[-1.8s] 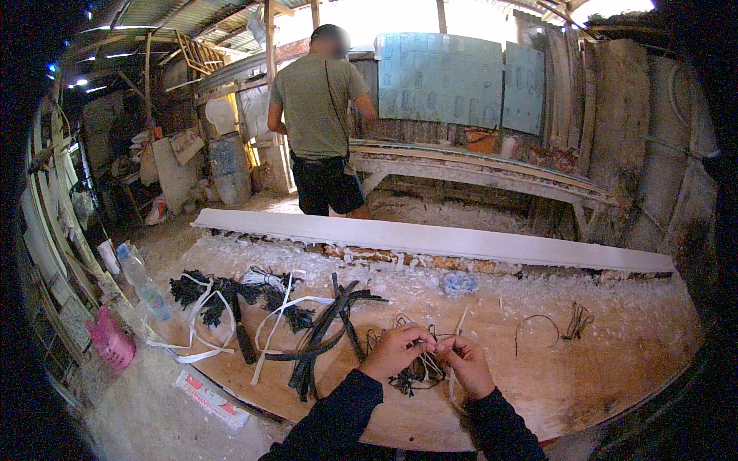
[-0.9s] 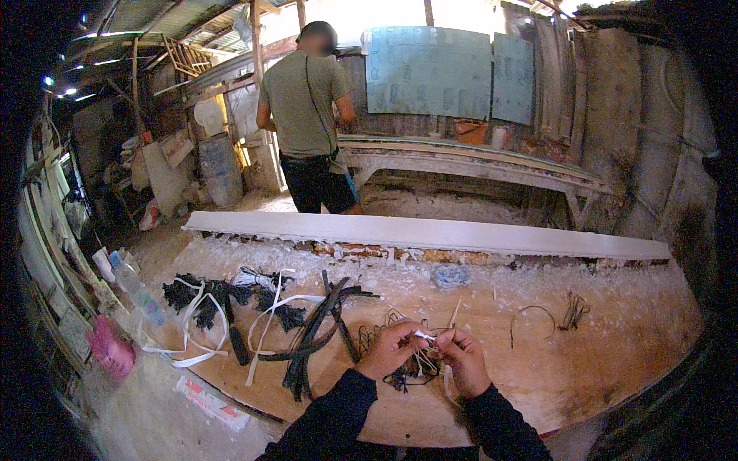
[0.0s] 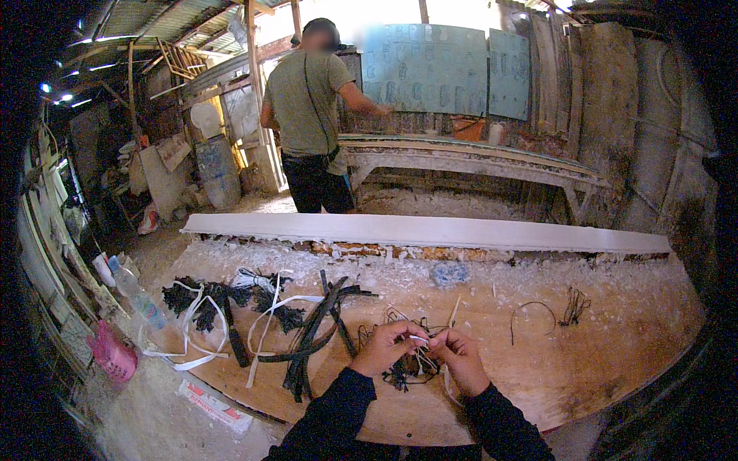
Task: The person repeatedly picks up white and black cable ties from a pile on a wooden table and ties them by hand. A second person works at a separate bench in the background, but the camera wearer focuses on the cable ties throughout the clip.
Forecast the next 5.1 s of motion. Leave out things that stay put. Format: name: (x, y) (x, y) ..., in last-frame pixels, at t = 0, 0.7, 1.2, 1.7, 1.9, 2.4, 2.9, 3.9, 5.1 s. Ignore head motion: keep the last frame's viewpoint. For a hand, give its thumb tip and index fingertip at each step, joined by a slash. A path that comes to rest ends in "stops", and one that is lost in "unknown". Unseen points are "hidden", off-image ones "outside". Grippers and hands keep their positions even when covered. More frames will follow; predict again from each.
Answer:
white flat tie strip: (420, 341) (417, 343) (421, 338) (432, 329) (428, 324) (433, 326) (435, 332) (462, 341) (455, 343)
left hand: (423, 340)/(425, 336) (413, 338)/(414, 336) (418, 334)/(420, 318) (415, 330)/(416, 319) (407, 323)/(405, 317) (426, 343)/(418, 344) (421, 340)/(412, 343) (447, 366)/(438, 368) (442, 368)/(432, 365)
right hand: (433, 342)/(432, 347) (426, 348)/(427, 356) (424, 350)/(423, 345) (461, 323)/(459, 319) (465, 328)/(456, 319) (438, 341)/(449, 329) (458, 325)/(462, 319) (466, 318)/(469, 315) (472, 319)/(476, 319)

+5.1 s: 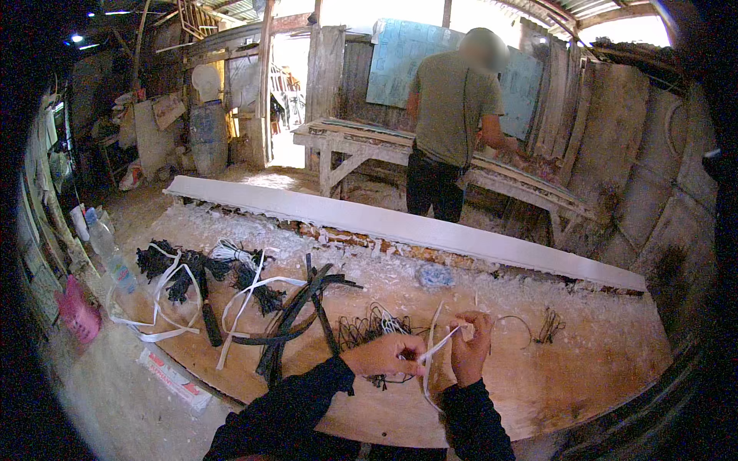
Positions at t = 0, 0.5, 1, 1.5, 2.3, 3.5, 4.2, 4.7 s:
white flat tie strip: (438, 346) (394, 343) (440, 349) (393, 336) (425, 333) (403, 344) (441, 348) (406, 323)
left hand: (423, 369)/(413, 365) (384, 310)/(380, 309) (415, 376)/(412, 370) (383, 305)/(377, 306) (407, 345)/(400, 345) (398, 325)/(394, 322) (427, 372)/(424, 373) (379, 311)/(380, 311)
right hand: (456, 324)/(460, 324) (407, 372)/(401, 364) (454, 329)/(460, 328) (408, 362)/(408, 357) (445, 329)/(451, 327) (399, 371)/(405, 369) (452, 325)/(458, 324) (426, 339)/(430, 340)

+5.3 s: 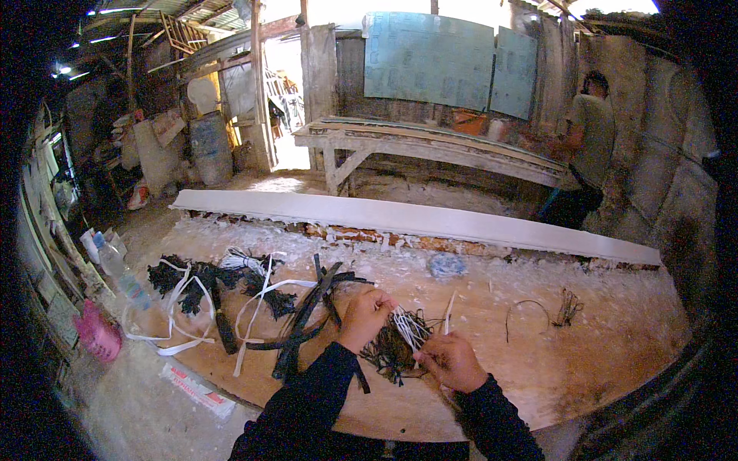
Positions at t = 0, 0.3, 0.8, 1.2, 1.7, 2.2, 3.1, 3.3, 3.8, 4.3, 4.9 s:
white flat tie strip: (446, 322) (446, 322) (443, 348) (454, 348) (439, 328) (425, 288) (424, 289) (431, 290) (436, 261) (431, 273) (396, 276)
left hand: (392, 305)/(389, 304) (394, 307)/(392, 305) (391, 303)/(395, 292) (404, 313)/(420, 296) (400, 310)/(406, 307) (364, 283)/(368, 276) (354, 281)/(357, 275) (361, 287)/(361, 283) (427, 330)/(426, 328) (425, 328)/(430, 332) (417, 315)/(422, 319)
right hand: (419, 357)/(427, 356) (443, 334)/(449, 332) (441, 351)/(446, 332) (458, 339)/(461, 322) (436, 338)/(438, 323) (461, 312)/(453, 327) (495, 307)/(488, 311) (498, 307)/(493, 308) (439, 331)/(436, 330) (432, 338)/(435, 334) (432, 337)/(432, 327)

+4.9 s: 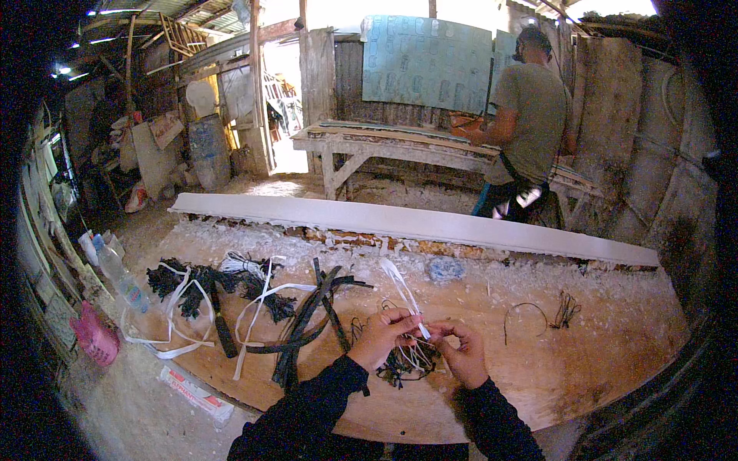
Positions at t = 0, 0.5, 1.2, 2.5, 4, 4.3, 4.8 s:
white flat tie strip: (395, 280) (401, 285) (393, 288) (449, 312) (436, 334) (431, 336) (429, 339)
left hand: (416, 318)/(421, 322) (423, 327)/(427, 331) (424, 332)/(422, 332) (424, 340)/(419, 323) (426, 338)/(425, 329) stops
right hand: (431, 340)/(431, 330) (435, 336)/(436, 334) (430, 341)/(429, 342) (433, 349)/(431, 346) (435, 338)/(437, 336) stops

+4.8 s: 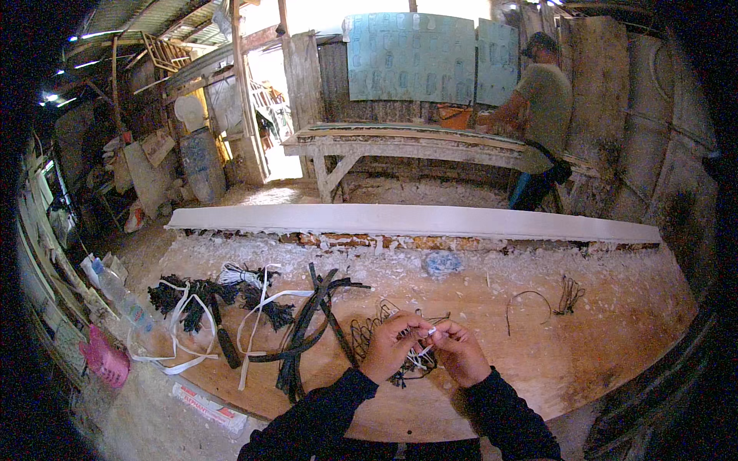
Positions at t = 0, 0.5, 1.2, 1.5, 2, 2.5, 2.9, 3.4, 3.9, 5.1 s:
white flat tie strip: (428, 337) (429, 339) (422, 340) (428, 335) (428, 339) (422, 343) (423, 345) (442, 329) (432, 317) (414, 323)
left hand: (427, 332)/(428, 328) (429, 339)/(430, 336) (418, 328)/(419, 328) (418, 328)/(420, 322) (423, 344)/(425, 339) (420, 346)/(419, 339) (420, 347)/(420, 344) (428, 343)/(426, 315) (406, 318)/(406, 306) (394, 309)/(388, 309)
right hand: (437, 334)/(433, 335) (433, 340)/(438, 340) (430, 339)/(429, 333) (433, 339)/(442, 329) (429, 342)/(440, 331) (433, 346)/(450, 335) (436, 347)/(456, 338) (432, 338)/(432, 332) (455, 320)/(455, 315) (435, 343)/(433, 343)

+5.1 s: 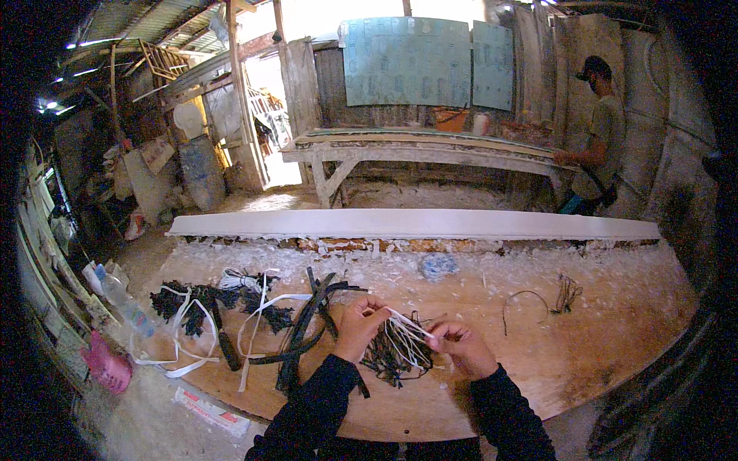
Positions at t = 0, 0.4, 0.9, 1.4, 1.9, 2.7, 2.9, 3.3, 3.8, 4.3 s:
white flat tie strip: (409, 324) (421, 331) (429, 330) (405, 335) (425, 331) (408, 325) (404, 333) (428, 339) (434, 324) (404, 339)
left hand: (390, 311)/(384, 311) (403, 323)/(399, 322) (418, 350)/(409, 347) (387, 313)/(384, 312) (419, 344)/(414, 341) (385, 310)/(381, 309) (390, 313)/(389, 312) (423, 346)/(423, 345) (417, 336)/(410, 336) (394, 316)/(396, 316)
right hand: (431, 343)/(429, 343) (435, 354)/(435, 347) (446, 321)/(447, 316) (423, 358)/(415, 352) (439, 337)/(446, 335) (426, 345)/(423, 343) (421, 360)/(417, 356) (438, 332)/(446, 333) (457, 316)/(461, 311) (415, 367)/(412, 361)

